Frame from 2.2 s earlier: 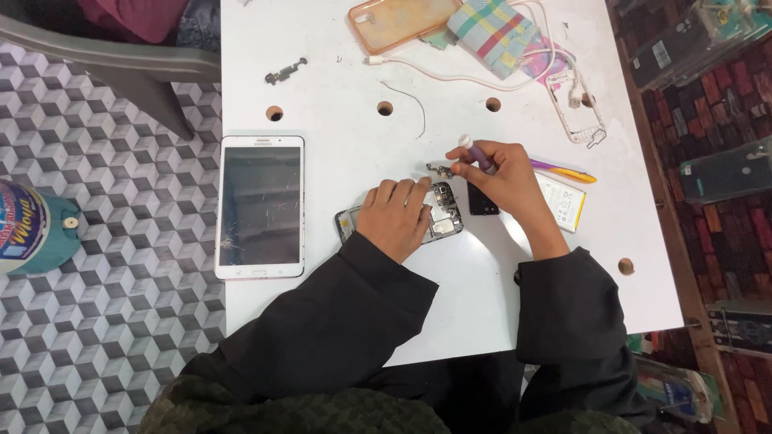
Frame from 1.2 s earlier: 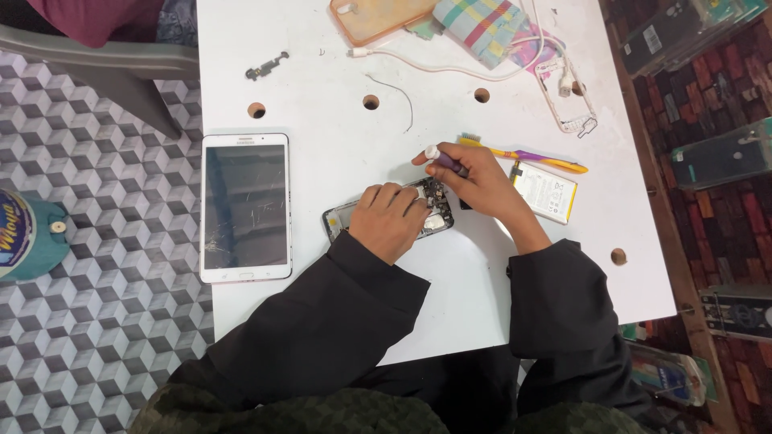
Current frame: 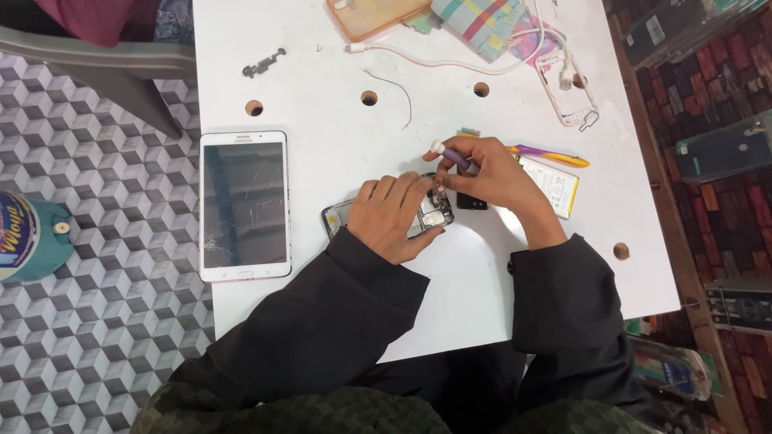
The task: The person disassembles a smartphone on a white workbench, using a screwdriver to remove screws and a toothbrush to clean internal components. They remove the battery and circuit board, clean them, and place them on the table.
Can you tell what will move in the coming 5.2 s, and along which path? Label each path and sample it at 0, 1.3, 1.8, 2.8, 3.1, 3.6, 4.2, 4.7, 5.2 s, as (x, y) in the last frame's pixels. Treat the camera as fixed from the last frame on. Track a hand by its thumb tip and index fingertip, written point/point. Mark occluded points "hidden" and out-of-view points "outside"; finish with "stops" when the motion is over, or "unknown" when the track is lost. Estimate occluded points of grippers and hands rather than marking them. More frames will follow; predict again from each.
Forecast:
purple screwdriver with white cap: (452, 156) (449, 168) (447, 177) (489, 130) (516, 116) (487, 149) (492, 166) (472, 177) (469, 162)
black plastic cover plate: (470, 198) (470, 198) (470, 198) (470, 198) (470, 198) (470, 198) (483, 188) stops
small circuit board: (438, 194) (434, 189) (441, 197) (475, 151) (496, 137) (495, 133) stops
left hand: (437, 229)/(427, 181) (435, 223)/(419, 201) (436, 223)/(429, 187) (433, 224)/(436, 192) (432, 223)/(434, 192) (436, 231)/(436, 188) (438, 235)/(416, 177) (437, 234)/(419, 182) (436, 233)/(418, 184)
right hand: (439, 181)/(429, 162) (446, 201)/(426, 161) (448, 196)/(429, 168) (486, 144)/(477, 126) (508, 129)/(507, 107) (471, 158)/(487, 151) (478, 209)/(475, 140) (470, 222)/(464, 153) (468, 220)/(461, 155)

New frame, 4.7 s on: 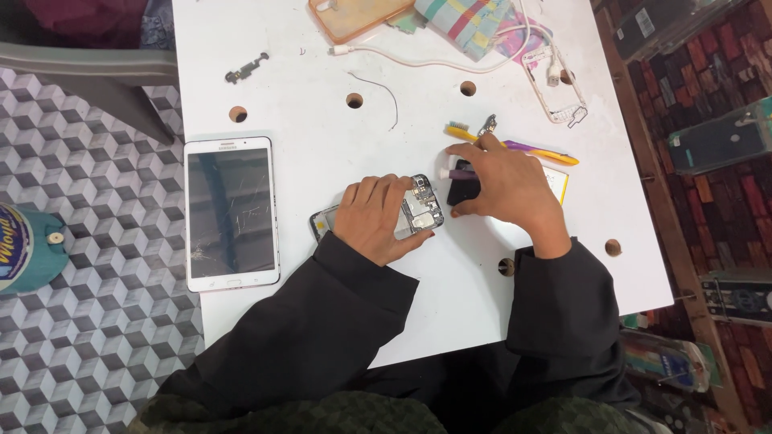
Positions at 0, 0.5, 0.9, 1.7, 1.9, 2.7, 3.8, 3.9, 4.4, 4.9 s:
purple screwdriver with white cap: (460, 175) (456, 160) (467, 147) (459, 132) (451, 138) (530, 153) hidden hidden (421, 174) (424, 182)
opened smartphone body: (378, 212) (377, 211) (376, 211) (377, 211) (377, 211) (377, 212) (362, 215) (365, 215) (368, 222) (371, 221)
black plastic cover plate: (463, 184) (464, 182) (455, 168) (431, 141) (421, 133) (403, 143) stops
white phone battery with yellow edges: (550, 184) (550, 184) (550, 184) (550, 184) (550, 184) (529, 184) (493, 150) (463, 162) (357, 212) (374, 213)
left hand: (426, 234)/(406, 182) (425, 233)/(404, 184) (426, 233)/(407, 182) (427, 234)/(405, 188) (409, 217)/(402, 180) (393, 207)/(395, 187) (334, 230)/(329, 220) (328, 228)/(321, 221) (329, 236)/(313, 236) (322, 236)/(312, 238)
right hand: (459, 221)/(451, 151) (457, 218)/(448, 153) (449, 199)/(450, 137) (432, 171)/(436, 111) (427, 164)/(432, 113) (519, 216)/(528, 148) (545, 159)/(514, 79) (515, 173)/(483, 101) (378, 196)/(399, 183) (401, 187)/(420, 203)

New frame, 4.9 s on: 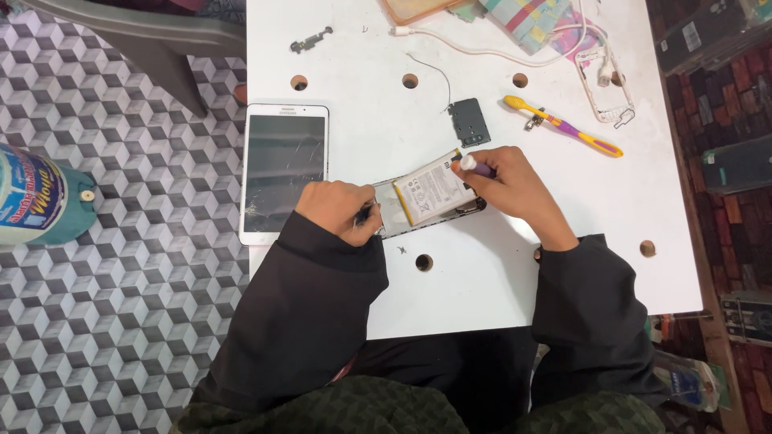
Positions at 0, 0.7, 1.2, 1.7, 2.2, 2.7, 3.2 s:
purple screwdriver with white cap: (479, 168) (546, 140) (542, 131) (582, 118) (545, 132) (569, 157) (553, 193)
white phone battery with yellow edges: (434, 189) (414, 201) stops
small circuit board: (534, 119) (534, 119) (534, 119) (534, 119) (555, 117) (538, 134) (487, 212)
left hand: (376, 208)/(364, 210) (386, 213)/(356, 216) (387, 222)/(371, 219) (492, 318)/(483, 312) (503, 371)/(493, 365) (491, 418)/(491, 413) (492, 408)/(487, 406)
right hand: (456, 169)/(472, 188) (531, 104)/(556, 148) (529, 101)/(553, 140) (567, 124)/(574, 113) (552, 138)/(532, 123) (550, 151)/(547, 134) (520, 208)/(520, 196)

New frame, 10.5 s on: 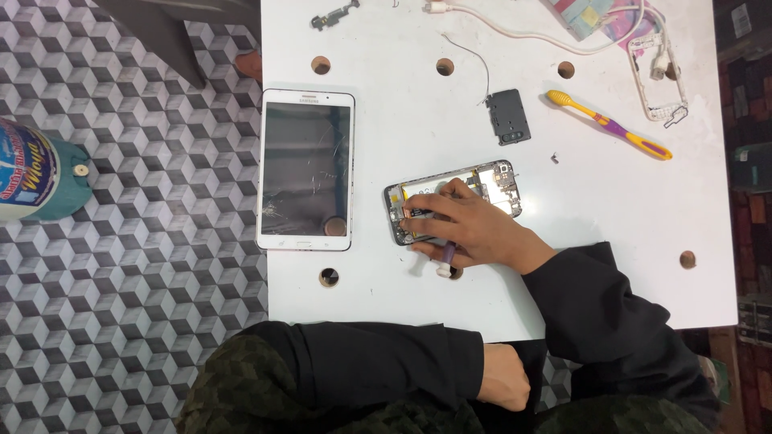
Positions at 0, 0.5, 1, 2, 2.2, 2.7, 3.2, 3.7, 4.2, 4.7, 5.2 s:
purple screwdriver with white cap: (448, 257) (447, 256) (439, 258) (601, 157) (540, 159) (560, 148) (559, 147) (556, 146) stops
black plastic cover plate: (508, 117) (508, 117) (508, 117) (508, 117) (502, 116) (510, 133) (512, 138) (510, 137) stops
small circuit board: (399, 218) (401, 218) (404, 216) (457, 220) stops
right hand: (419, 250)/(407, 230) (419, 246)/(407, 227) (416, 247)/(413, 230) (580, 135)/(578, 111) (538, 166)/(526, 119) (536, 172)/(545, 136) (535, 172)/(544, 119) (540, 171)/(540, 120) stops

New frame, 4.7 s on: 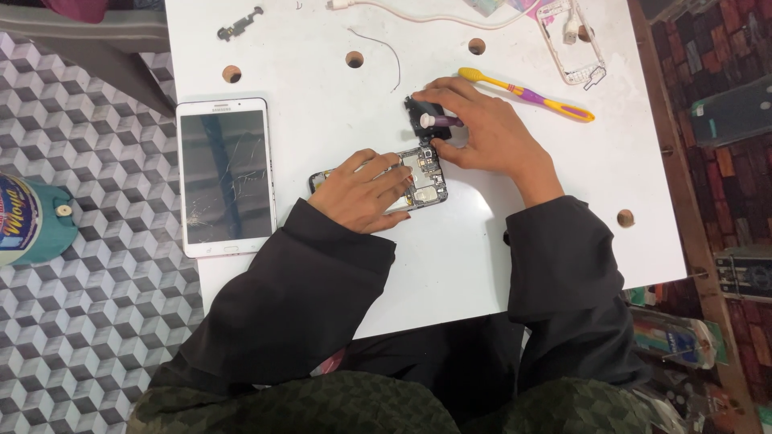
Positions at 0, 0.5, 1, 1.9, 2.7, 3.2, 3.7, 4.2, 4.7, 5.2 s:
purple screwdriver with white cap: (440, 121) (440, 121) (442, 117) (451, 108) (488, 86) (441, 146) (494, 112) (471, 124) (414, 159) (421, 164)
opened smartphone body: (379, 189) (376, 188) (380, 183) (378, 184) (370, 182) (386, 179) (373, 174) stops
black plastic cover plate: (427, 119) (425, 119) (430, 116) (445, 111) (450, 124) (438, 172) (426, 162) (379, 149) (360, 128) (357, 125)
left hand: (404, 217)/(403, 181) (405, 216)/(402, 191) (407, 206)/(407, 200) (402, 211)/(408, 153) (397, 209)/(398, 155) (459, 266)/(456, 263) (418, 196)/(418, 154) (380, 156)/(380, 142) (350, 169)/(351, 154) (396, 186)/(396, 180)
right hand: (435, 147)/(417, 98) (435, 146)/(416, 98) (437, 145)/(419, 93) (443, 145)/(439, 81) (458, 96)/(451, 88) (436, 152)/(431, 131) (483, 135)/(486, 119) (458, 135)/(466, 125) (407, 175)/(417, 161) (412, 184)/(420, 170)

